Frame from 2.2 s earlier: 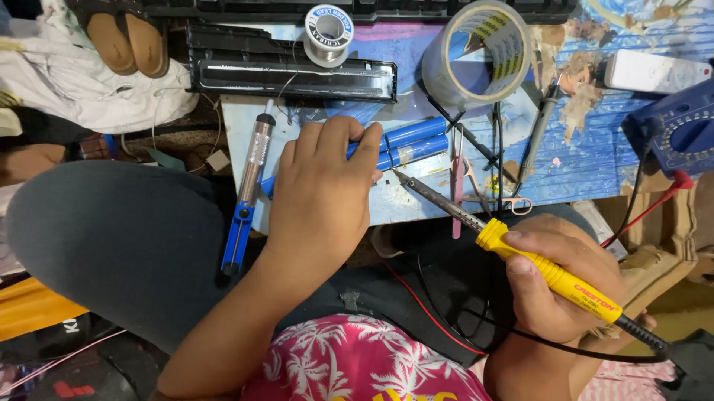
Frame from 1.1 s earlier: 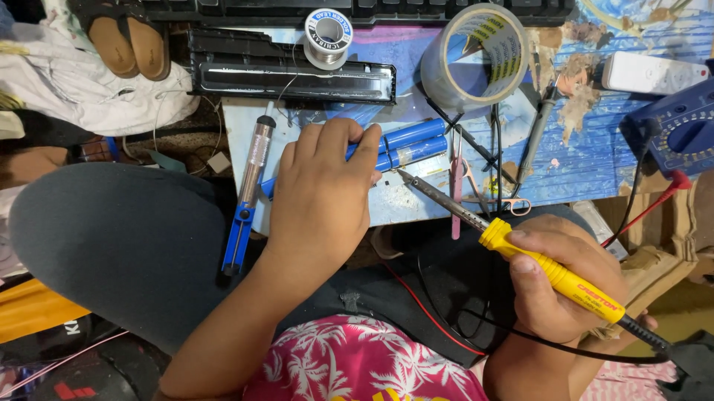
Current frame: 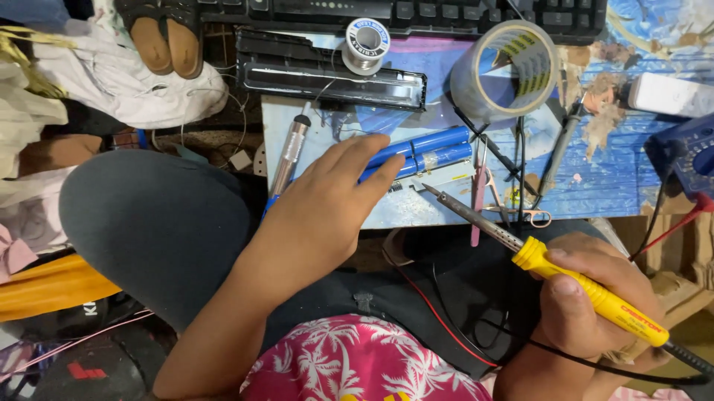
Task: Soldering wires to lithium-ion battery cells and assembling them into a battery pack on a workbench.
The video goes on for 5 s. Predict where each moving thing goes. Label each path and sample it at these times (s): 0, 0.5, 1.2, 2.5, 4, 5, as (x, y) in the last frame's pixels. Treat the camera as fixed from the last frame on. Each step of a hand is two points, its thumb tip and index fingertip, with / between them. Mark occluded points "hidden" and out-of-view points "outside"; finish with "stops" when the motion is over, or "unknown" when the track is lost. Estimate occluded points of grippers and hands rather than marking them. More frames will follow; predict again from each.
yellow soldering iron: (540, 261) (529, 281) (494, 301) (475, 319) (445, 317) (439, 318)
blue lithium-ion battery pack: (382, 167) (379, 168) (380, 172) (391, 181) stops
left hand: (346, 196)/(395, 162) (356, 181)/(372, 156) (355, 193)/(375, 168) (383, 204)/(380, 174) stops
right hand: (561, 273)/(557, 250) (550, 300)/(545, 276) (514, 328)/(508, 304) (491, 345)/(491, 324) (447, 340)/(454, 320) (439, 338)/(448, 325)

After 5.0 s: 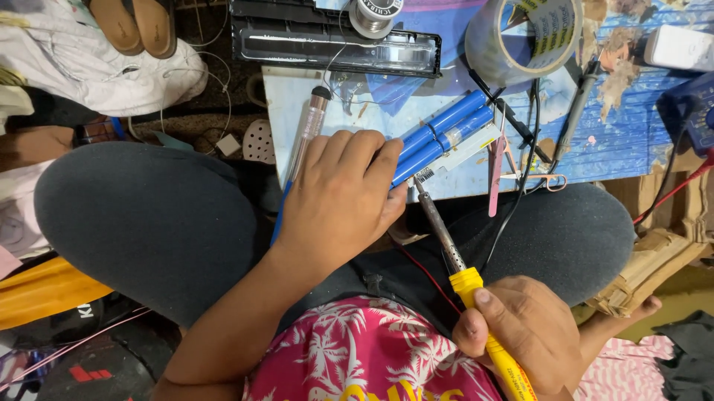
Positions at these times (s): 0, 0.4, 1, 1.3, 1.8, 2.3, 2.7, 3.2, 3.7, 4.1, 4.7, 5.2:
yellow soldering iron: (470, 291) (469, 291) (472, 290) (477, 289) (489, 280) (476, 289) (467, 291) (480, 285) (481, 286) (481, 289) (468, 289) (459, 293)
right hand: (473, 311)/(479, 297) (472, 316)/(479, 300) (477, 311)/(483, 295) (484, 305)/(490, 288) (502, 297)/(497, 282) (481, 302)/(485, 283) (466, 309)/(475, 295) (487, 301)/(494, 286) (482, 300)/(483, 295) (492, 303)/(493, 293) (469, 305)/(478, 293) (455, 310)/(466, 302)

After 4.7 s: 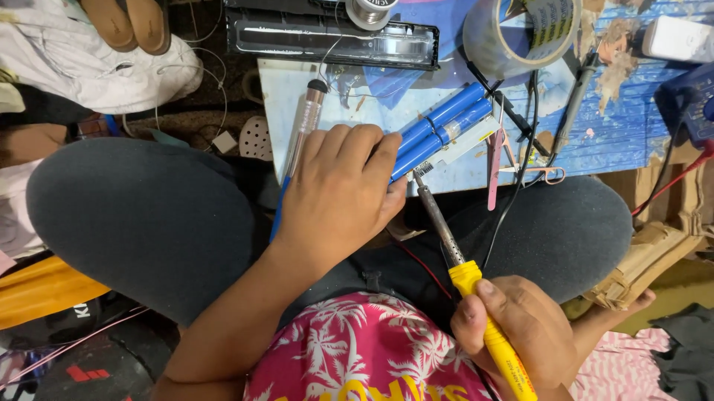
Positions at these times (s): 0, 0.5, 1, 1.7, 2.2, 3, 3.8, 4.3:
yellow soldering iron: (469, 283) (459, 288) (463, 287) (470, 282) (475, 281) (481, 276) (520, 276) (539, 274)
right hand: (469, 299)/(478, 287) (456, 304)/(466, 296) (462, 310)/(477, 285) (470, 299)/(472, 288) (476, 299)/(475, 283) (484, 291)/(483, 279) (531, 294)/(537, 273) (577, 308)/(559, 271)

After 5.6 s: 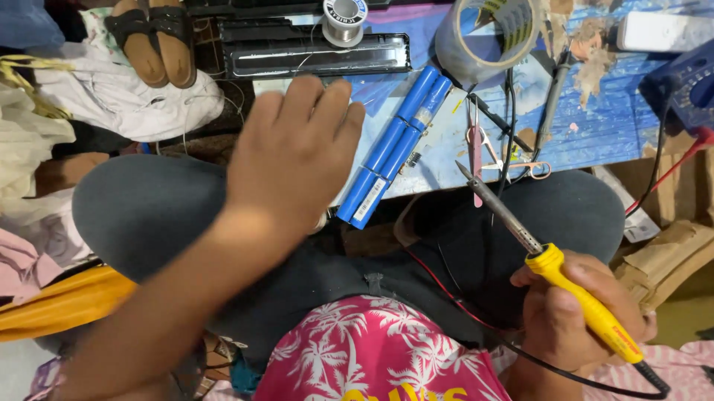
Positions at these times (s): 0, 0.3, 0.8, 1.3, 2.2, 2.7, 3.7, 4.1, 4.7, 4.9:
yellow soldering iron: (551, 267) (508, 299) (479, 295) (510, 268) (482, 173) (473, 297) (453, 276) (451, 275) (451, 276) (457, 278)
spool of solder wire: (344, 20) (344, 20) (352, 48) (353, 55) stops
left hand: (351, 107)/(348, 117) (327, 89)/(319, 121) (376, 119)/(370, 145) (395, 137)/(389, 150) (408, 176)/(424, 169) (400, 157)/(371, 162) (403, 150)/(379, 154) (404, 149)/(374, 156) (405, 147)/(379, 152) (405, 145)/(380, 150)
right hand: (564, 294)/(570, 266) (498, 314)/(520, 302) (473, 311)/(491, 298) (503, 293)/(517, 279) (426, 188)/(458, 191) (479, 330)/(497, 293) (458, 302)/(474, 281) (456, 302)/(471, 280) (456, 304)/(473, 283) (462, 308)/(479, 280)

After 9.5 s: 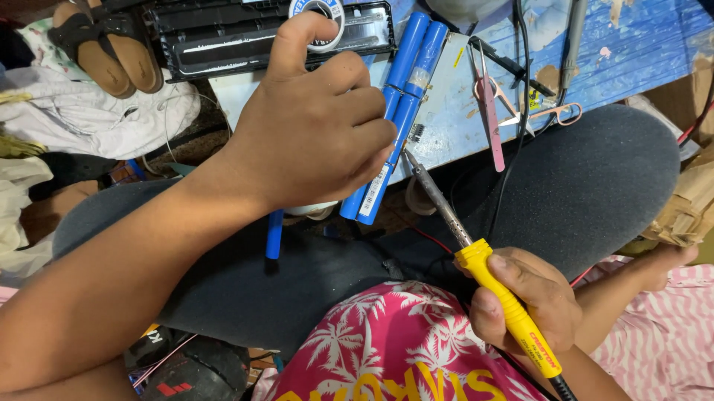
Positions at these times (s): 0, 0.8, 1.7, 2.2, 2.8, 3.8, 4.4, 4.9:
yellow soldering iron: (477, 262) (491, 268) (502, 265) (527, 259) (493, 262) (484, 257) stops
left hand: (393, 121)/(358, 134) (396, 134)/(356, 135) (402, 191)/(366, 139) (404, 172)/(396, 103) (375, 104)/(407, 128) (380, 108)/(410, 130) (379, 110)/(405, 129) (386, 109)/(408, 131)
right hand: (491, 292)/(504, 265) (502, 300)/(517, 267) (517, 295)/(524, 261) (548, 275)/(541, 245) (508, 292)/(519, 262) (500, 286)/(508, 259) stops

